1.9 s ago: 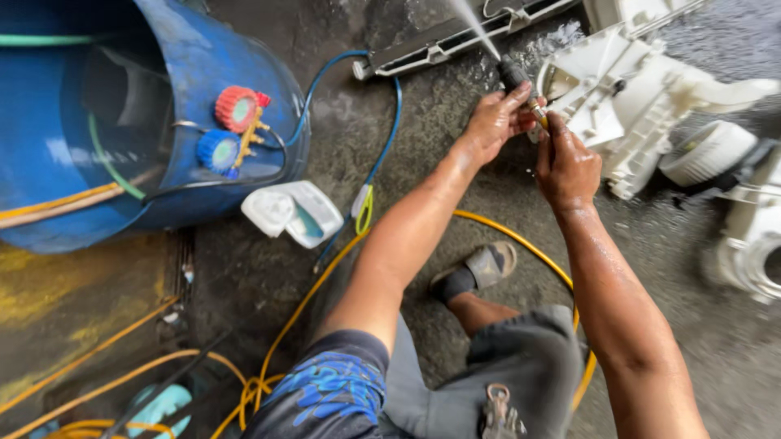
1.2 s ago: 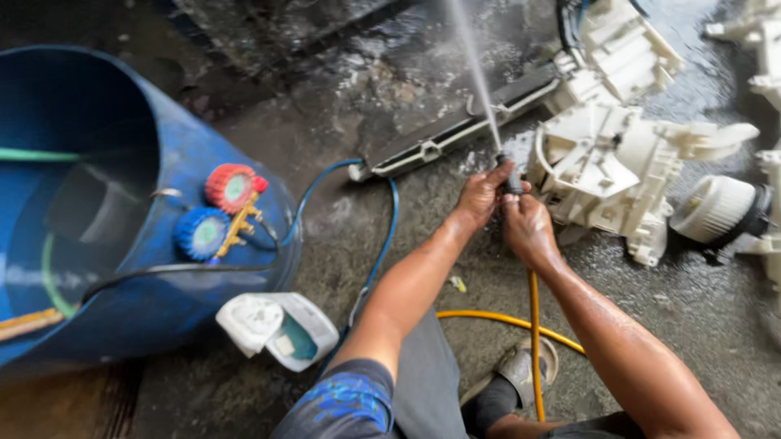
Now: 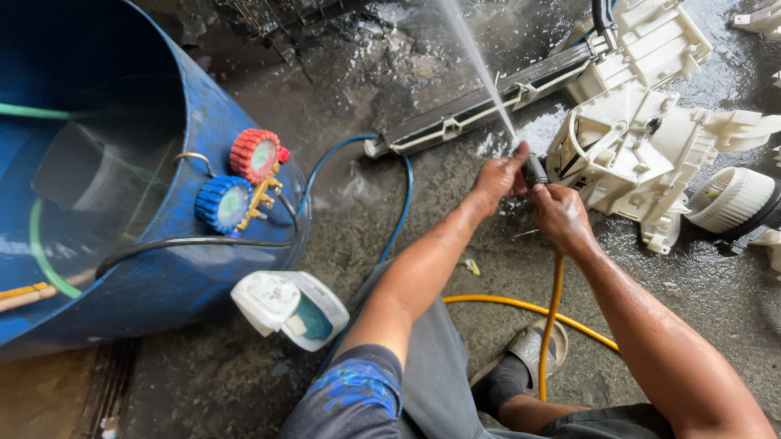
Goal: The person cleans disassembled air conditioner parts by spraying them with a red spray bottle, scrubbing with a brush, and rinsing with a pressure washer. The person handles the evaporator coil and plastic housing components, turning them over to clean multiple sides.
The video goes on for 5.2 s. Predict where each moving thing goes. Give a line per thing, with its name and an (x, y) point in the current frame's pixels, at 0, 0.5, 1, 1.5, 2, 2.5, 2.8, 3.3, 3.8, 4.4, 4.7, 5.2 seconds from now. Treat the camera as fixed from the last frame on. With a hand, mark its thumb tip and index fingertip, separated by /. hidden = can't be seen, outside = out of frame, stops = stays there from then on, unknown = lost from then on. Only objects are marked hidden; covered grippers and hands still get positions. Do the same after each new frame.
black pressure washer nozzle with yellow hose: (533, 172) (543, 210) (559, 211) (548, 214) (537, 215) (518, 223) (502, 223) (498, 224) (508, 216) (508, 215) (499, 218) (486, 219)
left hand: (520, 151)/(526, 165) (462, 146)/(461, 142) (483, 150)/(486, 151) (480, 148)/(483, 151) (466, 140)/(474, 146) (443, 143)/(454, 150) (417, 149)/(435, 155) (405, 153)/(430, 154) (408, 152)/(433, 155) (409, 154)/(435, 158) (407, 153)/(433, 156) (391, 156)/(417, 157)
right hand: (539, 187)/(533, 207) (548, 222)/(556, 241) (563, 226)/(568, 247) (552, 230)/(557, 253) (545, 233)/(549, 253) (528, 238)/(534, 254) (510, 237)/(520, 251) (508, 237)/(519, 253) (516, 231)/(525, 247) (516, 228)/(527, 244) (508, 231)/(518, 245) (495, 232)/(509, 247)

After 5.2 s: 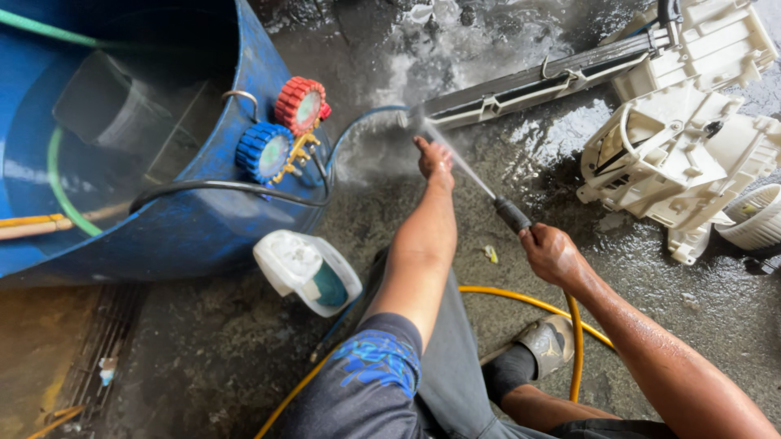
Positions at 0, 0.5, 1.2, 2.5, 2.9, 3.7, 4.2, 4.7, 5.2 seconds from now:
black pressure washer nozzle with yellow hose: (512, 216) (527, 214) (593, 202) (612, 202) (611, 196) (624, 220) (635, 219) (608, 218) (590, 221)
evaporator coil: (535, 84) (535, 84) (535, 84) (535, 84) (558, 74) (567, 55) (489, 88) (476, 106) (476, 106)
left hand: (415, 136)/(441, 139) (432, 128)/(456, 131) (456, 130)/(480, 139) (491, 124)/(497, 127) (527, 120)/(519, 99) (508, 85)/(516, 54) (434, 117)/(438, 87) (536, 124)/(534, 126) (506, 128)/(513, 126)
right hand: (522, 231)/(533, 247) (536, 229)/(543, 244) (597, 219)/(601, 242) (615, 218)/(613, 241) (617, 215)/(619, 239) (634, 239)/(632, 261) (646, 240)/(645, 262) (615, 238)/(608, 258) (599, 239)/(598, 260)

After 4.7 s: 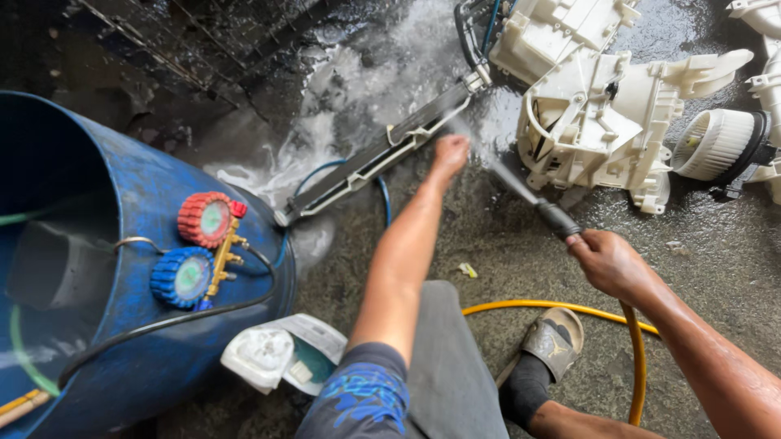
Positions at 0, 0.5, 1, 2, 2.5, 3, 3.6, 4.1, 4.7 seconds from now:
black pressure washer nozzle with yellow hose: (558, 221) (540, 230) (573, 203) (535, 212) (533, 213) (530, 217) (522, 219) (537, 209) (552, 204)
left hand: (470, 136)/(470, 136) (444, 147)/(451, 143) (419, 160)/(429, 172) (416, 189)/(416, 196) stops
right hand: (570, 241)/(573, 261) (552, 249)/(563, 267) (580, 223)/(581, 244) (542, 226)/(552, 245) (542, 229)/(550, 245) (539, 233)/(549, 251) (533, 235)/(544, 253) (547, 225)/(554, 243) (560, 217)/(567, 240)

